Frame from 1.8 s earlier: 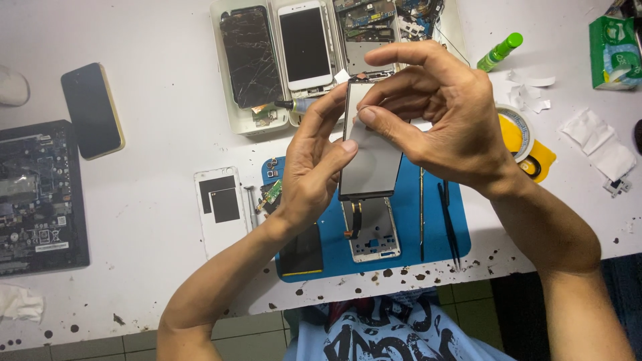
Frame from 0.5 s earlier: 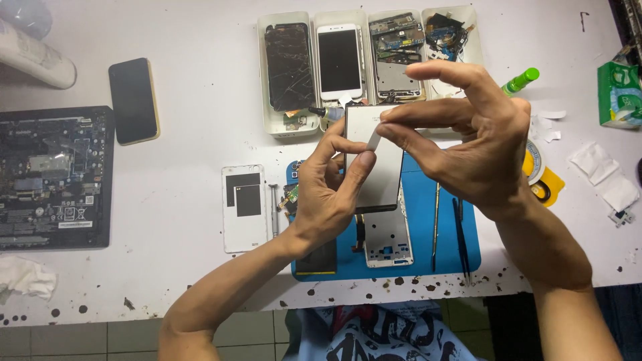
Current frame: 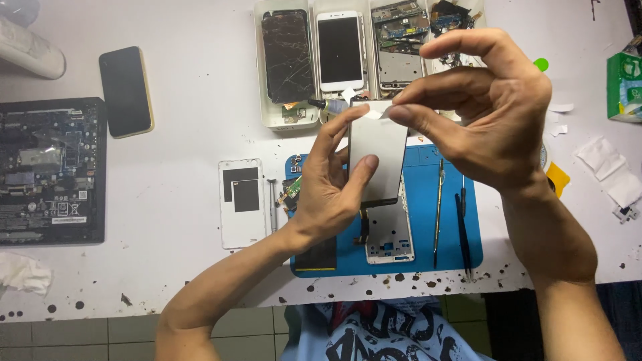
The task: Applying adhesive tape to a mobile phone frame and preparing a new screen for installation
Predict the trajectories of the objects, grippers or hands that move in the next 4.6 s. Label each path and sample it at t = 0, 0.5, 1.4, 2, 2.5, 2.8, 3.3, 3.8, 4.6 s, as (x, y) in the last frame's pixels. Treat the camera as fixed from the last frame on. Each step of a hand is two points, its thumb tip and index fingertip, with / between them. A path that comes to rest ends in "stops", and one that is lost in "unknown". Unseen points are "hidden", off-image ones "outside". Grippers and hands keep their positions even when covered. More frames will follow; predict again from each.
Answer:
short strip of white tape: (377, 114) (365, 146) (365, 146) (367, 147) (364, 146) stops
short strip of white tape: (348, 93) hidden hidden hidden hidden hidden (359, 88) (359, 90) (362, 93)
left hand: (374, 159)/(362, 110) (353, 176)/(351, 93) (358, 172)/(354, 96) (359, 174)/(358, 97) (356, 174)/(354, 96) (363, 159)/(354, 98) (361, 158)/(350, 95) (360, 161)/(353, 98) (362, 163)/(355, 100)
right hand: (387, 115)/(424, 53) (368, 136)/(387, 68) (365, 127)/(382, 64) (368, 132)/(382, 70) (363, 132)/(378, 72) (364, 132)/(377, 76) (359, 129)/(392, 74) (358, 121)/(397, 62) (366, 119)/(399, 43)

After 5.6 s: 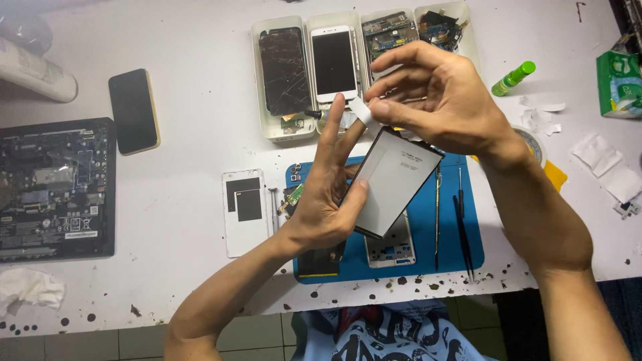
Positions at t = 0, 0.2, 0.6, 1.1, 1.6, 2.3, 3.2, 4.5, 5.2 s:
phone screen panel with silver back: (392, 183) (390, 179) (385, 176) (329, 159) (318, 140) (342, 156) (341, 173) stops
short strip of white tape: (372, 167) (370, 166) (340, 157) (305, 146) hidden hidden hidden hidden hidden
short strip of white tape: (361, 110) (365, 112) (363, 113) (390, 103) (360, 125) (359, 122) (339, 157) (339, 160) (344, 162)
left hand: (370, 179)/(338, 100) (367, 178)/(342, 103) (367, 178)/(353, 110) (317, 163)/(297, 107) (283, 134)/(277, 127) (325, 162)/(309, 133) (328, 175)/(336, 150) (329, 177)/(335, 151) (333, 167)/(337, 154)
right hand: (373, 113)/(373, 70) (371, 139)/(363, 72) (371, 123)/(390, 54) (402, 127)/(408, 68) (372, 141)/(374, 125) (368, 150)/(362, 114) (350, 156)/(346, 150) (351, 158)/(349, 151) (351, 162)/(353, 129)

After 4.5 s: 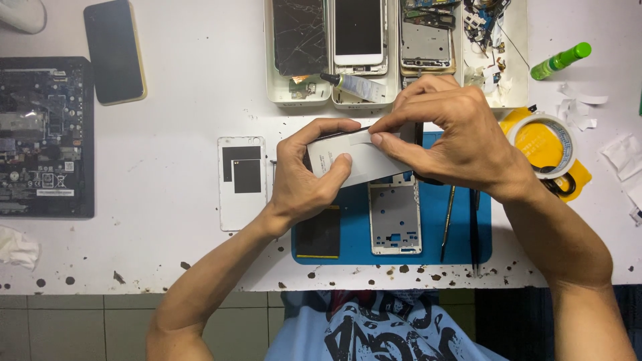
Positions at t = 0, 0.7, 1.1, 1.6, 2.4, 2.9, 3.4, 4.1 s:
phone screen panel with silver back: (361, 156) (361, 157) (361, 158) (357, 145) (373, 107) (371, 111) (373, 104) (363, 92)
short strip of white tape: hidden hidden hidden hidden (343, 105) (342, 109) (343, 106) (335, 92)
short strip of white tape: (360, 138) (365, 141) (365, 141) (373, 126) (403, 115) (400, 119) (400, 115) (392, 102)
left hand: (346, 157)/(356, 126) (353, 145)/(358, 130) (350, 146)/(357, 134) (336, 134)/(326, 83) (350, 75)/(354, 37) (345, 71)/(359, 80) (358, 70)/(371, 65) (342, 51)/(361, 46)
right hand: (374, 137)/(373, 129) (373, 141)/(381, 103) (377, 140)/(405, 82) (400, 126)/(387, 105) (402, 104)/(403, 127) (400, 98)/(393, 113) (401, 98)/(394, 104) (389, 134)/(379, 88)

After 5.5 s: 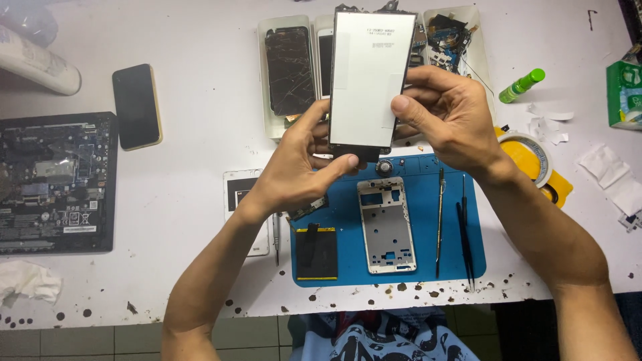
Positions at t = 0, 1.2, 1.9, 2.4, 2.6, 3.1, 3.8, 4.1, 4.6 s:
phone screen panel with silver back: (368, 82) (350, 129) (306, 166) (290, 178) (291, 181) (309, 190) (341, 211) (348, 209) (354, 208)
short strip of white tape: (341, 70) (331, 150) hidden hidden hidden hidden hidden hidden hidden
short strip of white tape: (395, 88) (354, 109) hidden hidden hidden hidden hidden hidden hidden
left hand: (359, 158)/(352, 104) (303, 146)/(288, 98) (286, 192)/(276, 137) (280, 200)/(266, 146) (280, 203)/(267, 149) (294, 209)/(284, 163) (324, 234)/(313, 187) (321, 230)/(313, 186) (327, 224)/(314, 171)
right hand: (398, 105)/(389, 82) (386, 130)/(368, 113) (350, 184)/(336, 130) (346, 188)/(332, 132) (344, 193)/(333, 134) (353, 203)/(340, 153) (382, 226)/(372, 176) (384, 228)/(373, 177) (489, 208)/(506, 172)

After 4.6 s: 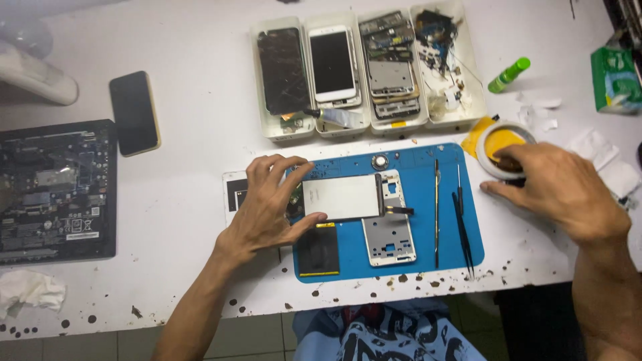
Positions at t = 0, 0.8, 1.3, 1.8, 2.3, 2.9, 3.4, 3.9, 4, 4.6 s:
roll of white tape: (506, 149) (405, 142) (377, 137) (372, 123) (367, 127) (368, 118) (373, 123) (372, 121) (375, 119) (371, 125)
left hand: (326, 217)/(311, 166) (397, 182)/(417, 133) (356, 146)/(353, 116) (351, 132)/(349, 102) (366, 142)/(359, 106) (366, 141)/(367, 132) (366, 141)/(368, 96) (373, 145)/(365, 93) (370, 145)/(360, 92) (379, 149)/(376, 114)
right hand: (485, 193)/(499, 157) (437, 135)/(417, 111) (411, 144)/(400, 113) (388, 161)/(386, 124) (377, 166)/(379, 133) (369, 166)/(376, 136) (370, 157)/(379, 125) (377, 143)/(380, 113) (378, 138)/(380, 122) (383, 129)/(384, 117)

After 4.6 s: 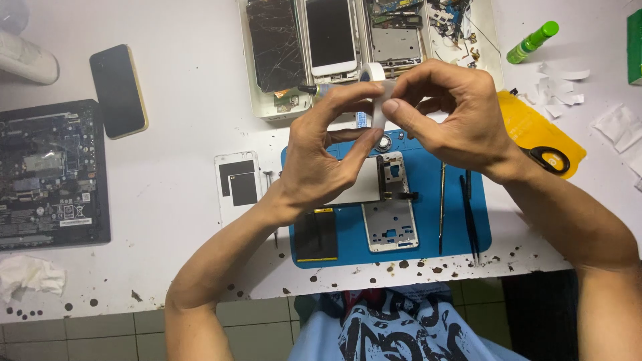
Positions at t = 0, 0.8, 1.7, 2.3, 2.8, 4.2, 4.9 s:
roll of white tape: (373, 103) (368, 101) (358, 106) (372, 119) (375, 129) (375, 144) (396, 133)
black-handled scissors: (538, 157) (538, 157) (585, 162) (466, 152) (454, 140) (431, 154) (530, 128)
short strip of white tape: hidden hidden hidden hidden hidden (396, 99) (381, 68)
left hand: (381, 132)/(378, 91) (371, 123)/(374, 76) (363, 128)/(362, 69) (380, 148)/(380, 82) (384, 153)/(388, 91) (391, 161)/(396, 79) (384, 159)/(357, 44)
right hand: (387, 108)/(388, 95) (525, 123)/(527, 90) (595, 191)/(586, 136) (485, 171)/(449, 143) (468, 161)/(431, 117) (450, 173)/(412, 126) (531, 147)/(530, 127)

